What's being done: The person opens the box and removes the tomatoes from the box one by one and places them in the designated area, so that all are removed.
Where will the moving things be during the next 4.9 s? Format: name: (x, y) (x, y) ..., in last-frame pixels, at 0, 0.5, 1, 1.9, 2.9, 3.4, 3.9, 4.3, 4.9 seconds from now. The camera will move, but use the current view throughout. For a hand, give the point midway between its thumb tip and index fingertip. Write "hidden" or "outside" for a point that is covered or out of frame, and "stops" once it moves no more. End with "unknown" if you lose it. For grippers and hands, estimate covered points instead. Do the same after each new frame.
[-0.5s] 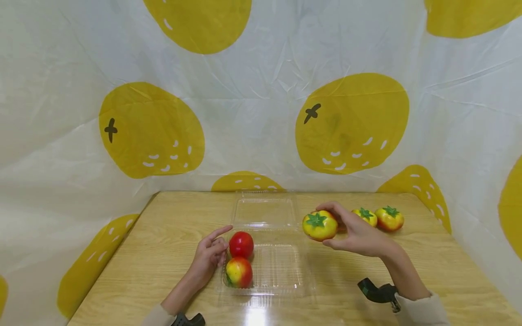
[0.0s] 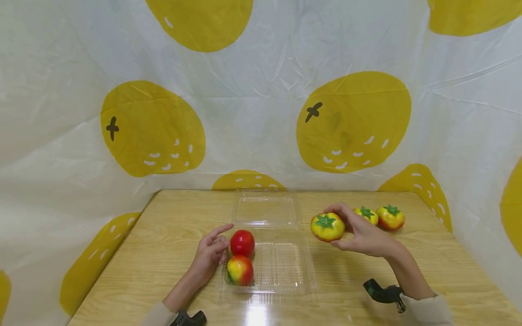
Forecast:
yellow and red tomato: (327, 227) (334, 226) (344, 223) (353, 225) (354, 229) (350, 232) (348, 236) stops
right hand: (333, 229) (341, 227) (350, 224) (360, 226) (357, 229) (356, 232) (356, 236) stops

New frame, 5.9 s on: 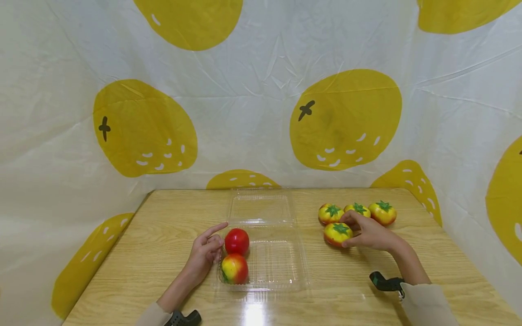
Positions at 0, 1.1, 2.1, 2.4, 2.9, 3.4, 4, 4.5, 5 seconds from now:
right hand: (347, 234) (347, 234) (350, 231) (353, 228) (354, 220) (350, 213) (337, 215) (325, 215) (300, 214)

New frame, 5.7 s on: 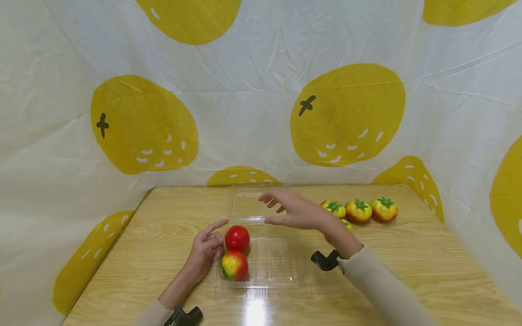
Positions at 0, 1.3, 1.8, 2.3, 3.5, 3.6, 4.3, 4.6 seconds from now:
yellow and red tomato: (237, 238) (237, 238) (237, 238) (238, 235) (238, 229) (238, 228) (239, 224) (242, 223)
right hand: (267, 213) (237, 237) (238, 238) (239, 236) (239, 229) (239, 230) (240, 227) (243, 227)

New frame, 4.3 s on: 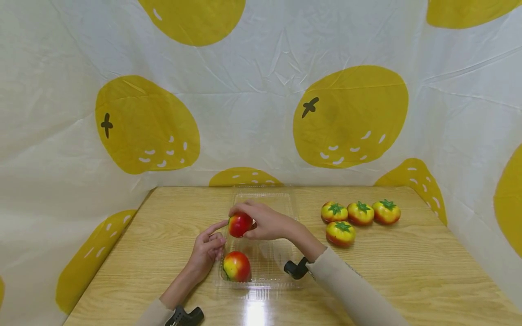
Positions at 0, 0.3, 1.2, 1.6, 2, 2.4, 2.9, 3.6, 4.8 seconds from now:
yellow and red tomato: (241, 225) (243, 223) (253, 218) (258, 217) (266, 216) (276, 218) (286, 217) (308, 208) (348, 203)
right hand: (242, 228) (245, 227) (252, 222) (259, 221) (269, 221) (281, 223) (292, 222) (316, 211) (355, 204)

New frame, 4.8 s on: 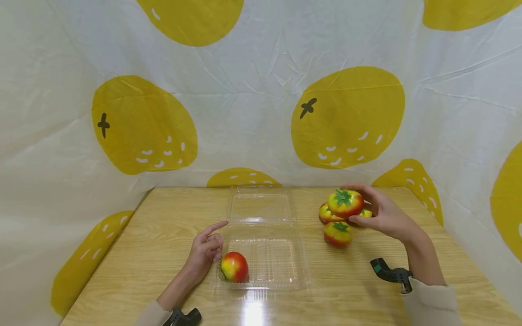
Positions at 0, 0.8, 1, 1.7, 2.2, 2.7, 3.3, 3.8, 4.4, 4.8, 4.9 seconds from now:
yellow and red tomato: (346, 203) (365, 213) (368, 216) (370, 222) (371, 227) (371, 232) stops
right hand: (353, 204) (373, 214) (377, 216) (379, 224) (380, 226) (381, 230) stops

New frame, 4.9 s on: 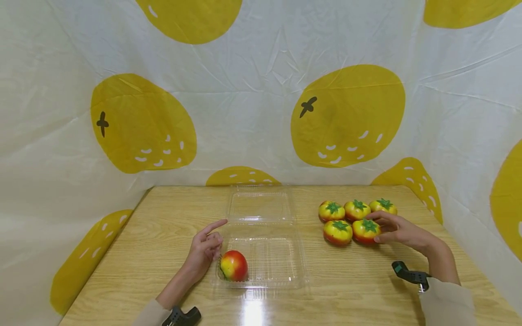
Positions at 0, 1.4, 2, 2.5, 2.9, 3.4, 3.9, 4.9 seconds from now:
right hand: (377, 230) (382, 216) (371, 209) (359, 209) (355, 208) (344, 208) (326, 213) (284, 228)

